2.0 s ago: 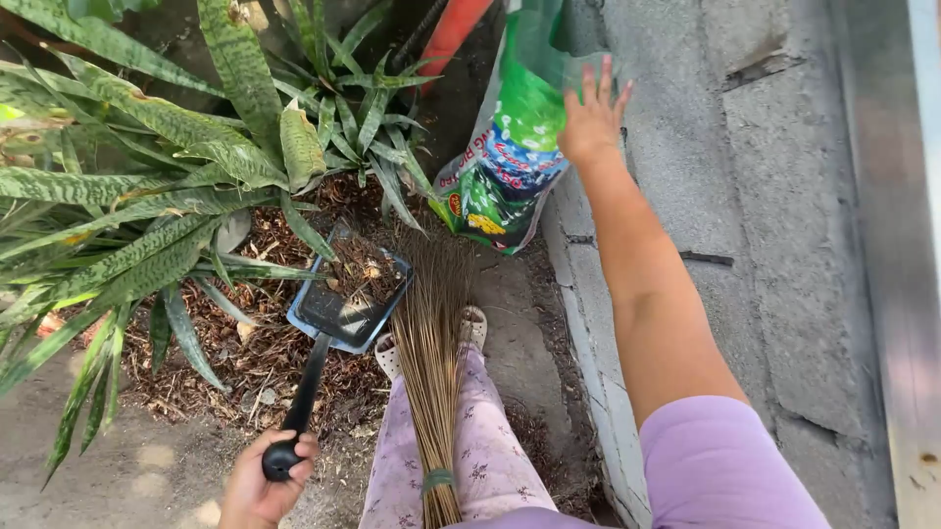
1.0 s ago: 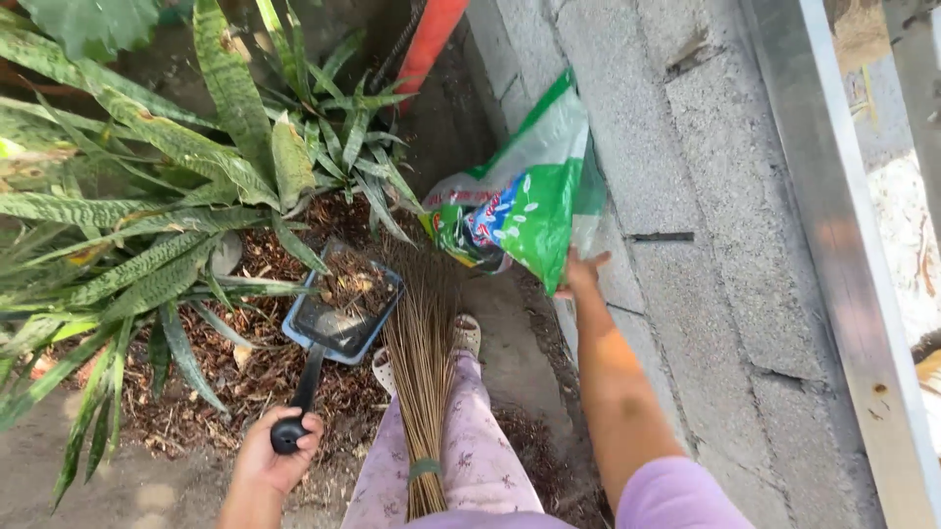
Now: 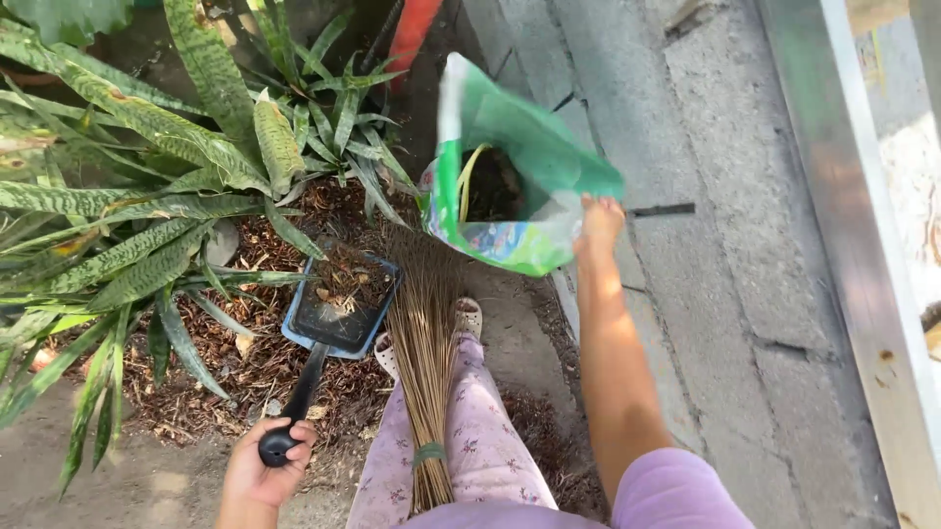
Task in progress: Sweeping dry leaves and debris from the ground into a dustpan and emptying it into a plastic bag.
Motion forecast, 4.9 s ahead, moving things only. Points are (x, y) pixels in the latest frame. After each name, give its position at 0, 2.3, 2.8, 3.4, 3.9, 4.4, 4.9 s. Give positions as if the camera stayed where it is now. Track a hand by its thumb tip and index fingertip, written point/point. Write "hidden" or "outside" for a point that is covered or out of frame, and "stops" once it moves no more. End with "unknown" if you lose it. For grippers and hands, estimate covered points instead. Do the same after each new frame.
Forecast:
blue dustpan with long black handle: (332, 320) hidden (468, 290) (420, 198) (530, 242) (655, 358) (661, 376)
green plastic rice sack: (512, 176) (557, 308) (569, 328) (587, 296) (569, 287) (581, 297) (555, 317)
right hand: (584, 198)/(600, 211) (613, 342)/(635, 352) (600, 322)/(595, 321) (597, 344)/(613, 327) (612, 344)/(624, 318) (612, 340)/(636, 318) (622, 336)/(648, 322)

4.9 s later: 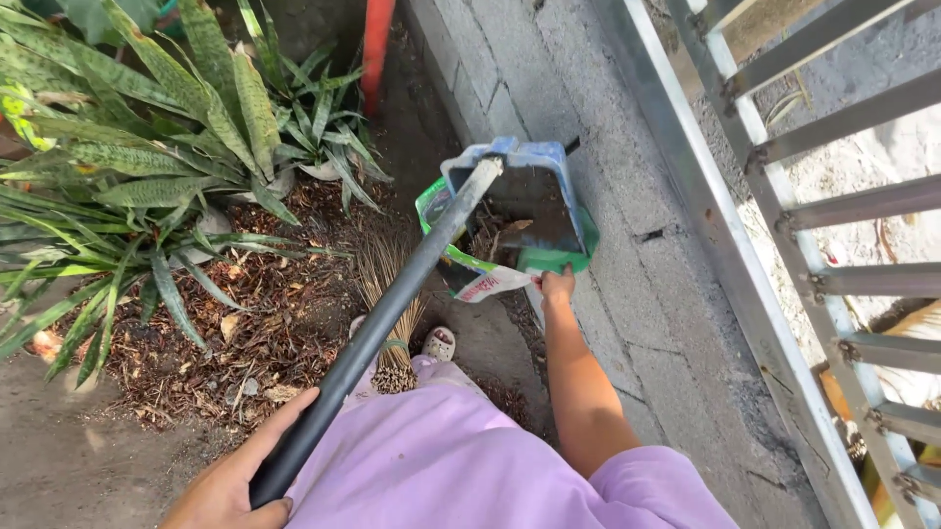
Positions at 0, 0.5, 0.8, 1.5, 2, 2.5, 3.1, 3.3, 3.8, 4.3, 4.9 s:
blue dustpan with long black handle: (485, 182) (489, 192) (491, 199) (425, 117) (266, 195) (306, 275) (267, 294) (331, 325) (438, 372) (449, 350) (450, 349)
stick broom with green band: (397, 323) (397, 323) (397, 323) (397, 323) (397, 323) (397, 323) (235, 367) (184, 367) (260, 313) (235, 297) (294, 337)
green plastic rice sack: (497, 273) (498, 273) (494, 274) (512, 241) (504, 238) stops
left hand: (273, 505)/(312, 384) (272, 521)/(291, 399) (273, 504)/(287, 383) outside/(209, 415) (243, 457)/(254, 393) (289, 372)/(308, 382) (247, 417)/(250, 405) (166, 459)/(179, 422) (237, 421)/(245, 363) (185, 411)/(197, 347) (210, 424)/(253, 375)
right hand: (546, 274)/(572, 265) (544, 278)/(574, 271) (549, 271)/(574, 264) (545, 267)/(572, 254) (403, 325)/(422, 315) (323, 329)/(323, 339) (393, 471)/(378, 450) (439, 503)/(436, 476) (471, 381)/(477, 386) (467, 370)/(475, 374) (473, 365)/(479, 369)

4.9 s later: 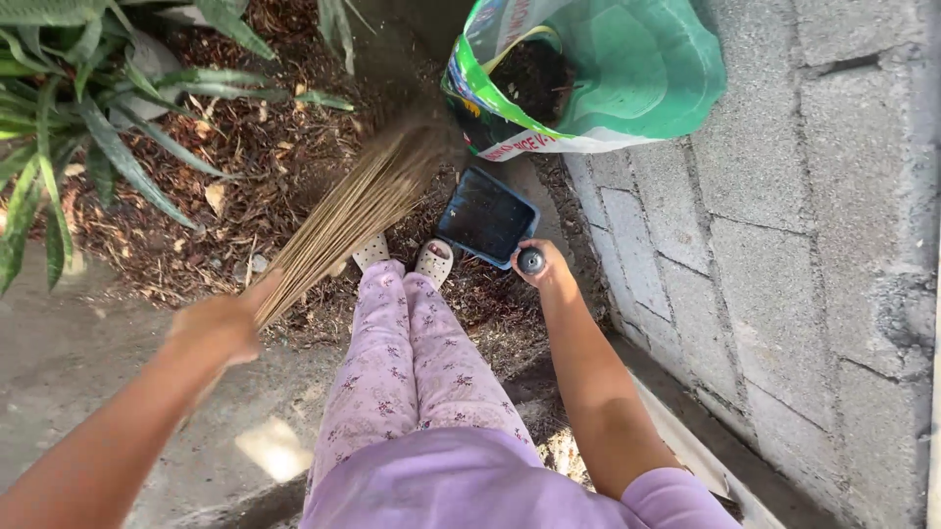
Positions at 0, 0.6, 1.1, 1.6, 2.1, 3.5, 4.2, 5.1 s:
blue dustpan with long black handle: (494, 226) (495, 220) (500, 227) (517, 233) (511, 247) (308, 424) (304, 511) (306, 480)
stick broom with green band: (326, 242) (377, 195) (320, 226) (430, 277) (406, 265) outside outside outside
left hand: (236, 352)/(273, 283) (320, 323)/(318, 305) (222, 376)/(243, 288) (339, 413)/(363, 349) (349, 378)/(364, 336) outside outside outside
right hand: (523, 245)/(528, 248) (523, 224)/(528, 227) (524, 234)/(530, 239) (524, 242)/(528, 246) (526, 256)/(530, 264) (381, 498)/(374, 465) outside/(336, 527) (334, 500)/(340, 502)

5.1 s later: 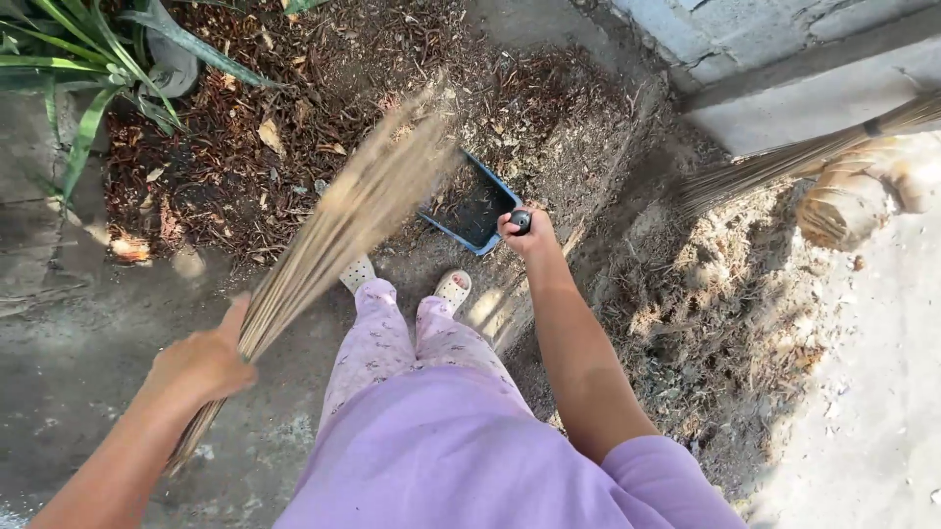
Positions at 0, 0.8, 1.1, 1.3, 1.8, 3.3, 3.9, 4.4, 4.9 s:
blue dustpan with long black handle: (479, 209) (483, 212) (492, 218) (489, 218) (498, 231) (479, 279) (489, 284) stops
stick broom with green band: (324, 250) (311, 182) (377, 246) (323, 240) (398, 275) (443, 171) (400, 219) (476, 222) (460, 168)
left hand: (251, 378)/(247, 301) (259, 321)/(244, 252) (293, 358)/(299, 293) (209, 371)/(222, 279) (302, 372)/(326, 311) (371, 258)/(372, 215) (282, 275)/(305, 220) (366, 289)/(399, 246) (362, 247)/(385, 177)
right hand: (515, 212)/(522, 216) (515, 229)/(520, 234) (513, 229)/(516, 237) (516, 238)/(521, 241) (519, 252)/(524, 253) (513, 305)/(513, 309) (499, 298)/(495, 301) (495, 300)/(493, 303) (489, 299)/(487, 305)

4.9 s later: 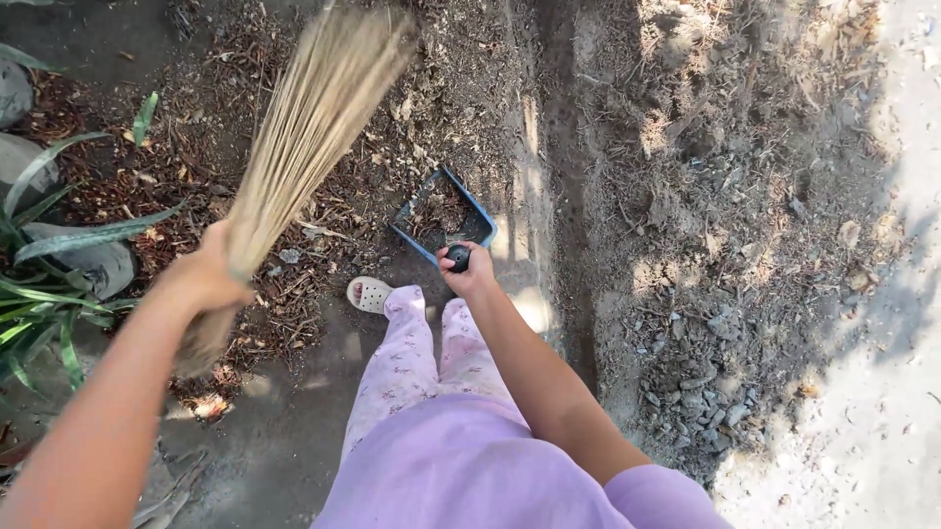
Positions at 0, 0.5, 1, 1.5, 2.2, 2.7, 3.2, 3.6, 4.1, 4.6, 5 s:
blue dustpan with long black handle: (447, 228) (451, 227) (447, 231) (452, 235) (457, 241) (469, 237) (455, 240) (468, 245) (423, 176) (433, 93) (495, 164)
stick broom with green band: (291, 169) (324, 252) (354, 183) (291, 293) (309, 325) (385, 299) (321, 281) (343, 350) (291, 375) (383, 372) (508, 356)
left hand: (266, 311)/(239, 234) (234, 386)/(259, 306) (324, 312)/(320, 236) (212, 436)/(227, 328) (231, 481)/(249, 374) (334, 446)/(344, 375) (316, 422)/(297, 342) outside/(284, 415) (295, 497)/(254, 465) (366, 495)/(340, 447) (490, 388)/(488, 378)
right hand: (457, 245)/(462, 251) (459, 248)/(462, 254) (459, 250)/(462, 254) (452, 252)/(456, 256) (446, 257)/(453, 262) (449, 264)/(456, 267) (455, 269)/(465, 269) (468, 273)/(476, 270) (503, 267)/(484, 247) (538, 238)/(506, 192) (567, 248)/(552, 229)

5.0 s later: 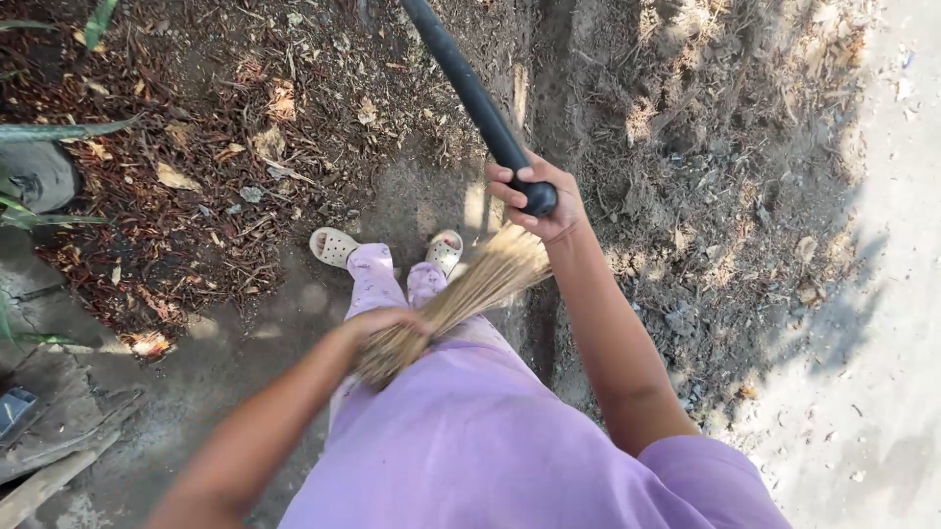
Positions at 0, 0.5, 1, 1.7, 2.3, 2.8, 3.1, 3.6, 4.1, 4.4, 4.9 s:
blue dustpan with long black handle: (456, 71) (530, 99) (551, 94) (475, 148) (336, 43) outside outside outside hidden hidden outside
stick broom with green band: (456, 304) (350, 270) (397, 213) (433, 311) (214, 269) (202, 233) (198, 212) (182, 209) (147, 187) (142, 185) (135, 184)
left hand: (433, 332)/(433, 326) (321, 352)/(309, 321) (377, 258)/(384, 260) (403, 351)/(403, 357) (176, 360)/(193, 322) (189, 312)/(216, 315) (192, 284)/(217, 289) (180, 283)/(213, 288) (142, 259)/(174, 267) (133, 250)/(162, 256) (132, 259)/(160, 265)
right hand: (521, 176)/(508, 153) (581, 207)/(563, 178) (599, 202)/(579, 171) (516, 256)/(502, 231) (454, 283)/(440, 236) (366, 81)/(343, 2) outside outside unknown

